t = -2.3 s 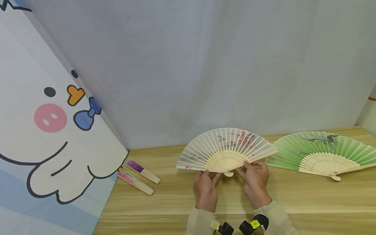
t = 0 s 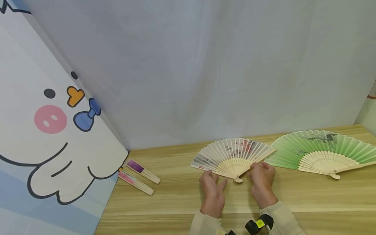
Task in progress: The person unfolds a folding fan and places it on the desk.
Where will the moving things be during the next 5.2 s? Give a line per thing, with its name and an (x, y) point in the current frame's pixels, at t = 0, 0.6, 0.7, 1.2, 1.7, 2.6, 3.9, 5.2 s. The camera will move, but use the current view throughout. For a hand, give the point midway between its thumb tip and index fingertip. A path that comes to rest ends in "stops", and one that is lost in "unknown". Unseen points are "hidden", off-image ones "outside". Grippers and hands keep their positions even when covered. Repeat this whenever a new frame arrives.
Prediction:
purple folding fan: (143, 171) (143, 171) (143, 171) (143, 171) (143, 171) (143, 171) (141, 170) (154, 168)
left hand: (205, 168) (197, 166) (194, 165) (176, 164) (166, 166) (151, 166) (147, 165) (154, 167)
right hand: (251, 161) (241, 155) (240, 155) (232, 154) (223, 155) (204, 159) (184, 168) (183, 171)

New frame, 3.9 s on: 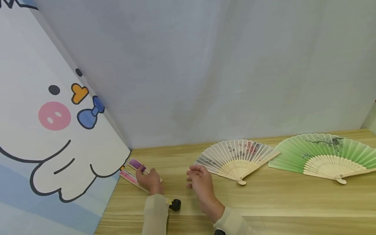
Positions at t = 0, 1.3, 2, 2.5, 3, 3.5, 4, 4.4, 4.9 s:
purple folding fan: (144, 170) (157, 168) (165, 168) (169, 167) (172, 166) (179, 166) (190, 167) (196, 167) (199, 166)
left hand: (149, 164) (157, 166) (163, 163) (168, 163) (170, 162) (176, 163) (187, 164) (190, 162) (192, 162)
right hand: (187, 168) (186, 171) (188, 171) (189, 170) (185, 168) (185, 166) (189, 164) (194, 165) (200, 165)

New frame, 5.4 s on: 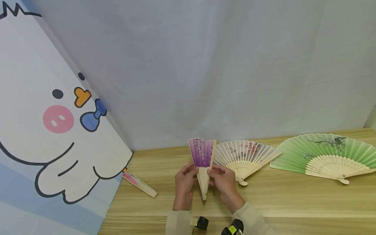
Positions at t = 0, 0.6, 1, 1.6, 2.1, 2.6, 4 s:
purple folding fan: (202, 165) (205, 162) (207, 160) (208, 157) (209, 155) (210, 154) (210, 148)
left hand: (194, 162) (193, 161) (193, 161) (191, 161) (190, 162) (189, 163) (185, 163)
right hand: (205, 165) (211, 162) (215, 161) (219, 159) (221, 159) (223, 158) (227, 156)

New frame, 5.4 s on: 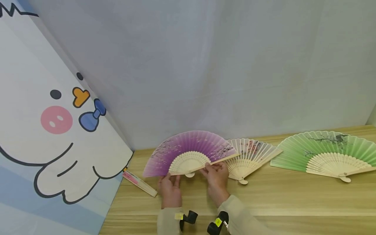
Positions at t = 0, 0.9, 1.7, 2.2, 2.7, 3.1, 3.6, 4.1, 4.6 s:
purple folding fan: (189, 151) (178, 156) (176, 161) stops
left hand: (167, 168) (159, 170) (157, 170) (157, 169) (151, 168) (143, 172) (144, 176) (145, 181) (142, 184)
right hand: (205, 160) (193, 161) (190, 163) (193, 164) (191, 168) (184, 166) (176, 166) (171, 168) (171, 170)

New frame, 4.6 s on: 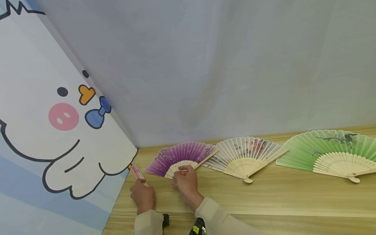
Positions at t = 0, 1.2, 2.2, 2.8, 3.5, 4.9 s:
pink folding fan: (141, 178) (160, 168) (181, 169) (187, 168) (192, 163) (193, 153)
left hand: (147, 181) (162, 169) (178, 168) (184, 165) (186, 162) (181, 159)
right hand: (175, 168) (172, 166) (182, 163) (188, 164) (194, 161) (205, 153)

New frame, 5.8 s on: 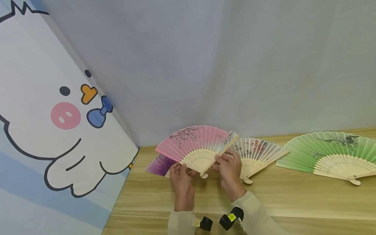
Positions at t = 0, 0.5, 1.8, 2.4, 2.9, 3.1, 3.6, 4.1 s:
pink folding fan: (200, 148) (204, 147) (218, 146) (233, 150) (250, 154) (259, 159) (274, 171) (287, 182)
left hand: (182, 160) (185, 162) (196, 163) (208, 166) (222, 170) (229, 173) (242, 182) (254, 196)
right hand: (216, 150) (221, 151) (240, 156) (256, 160) (275, 168) (284, 174) (300, 188) (315, 199)

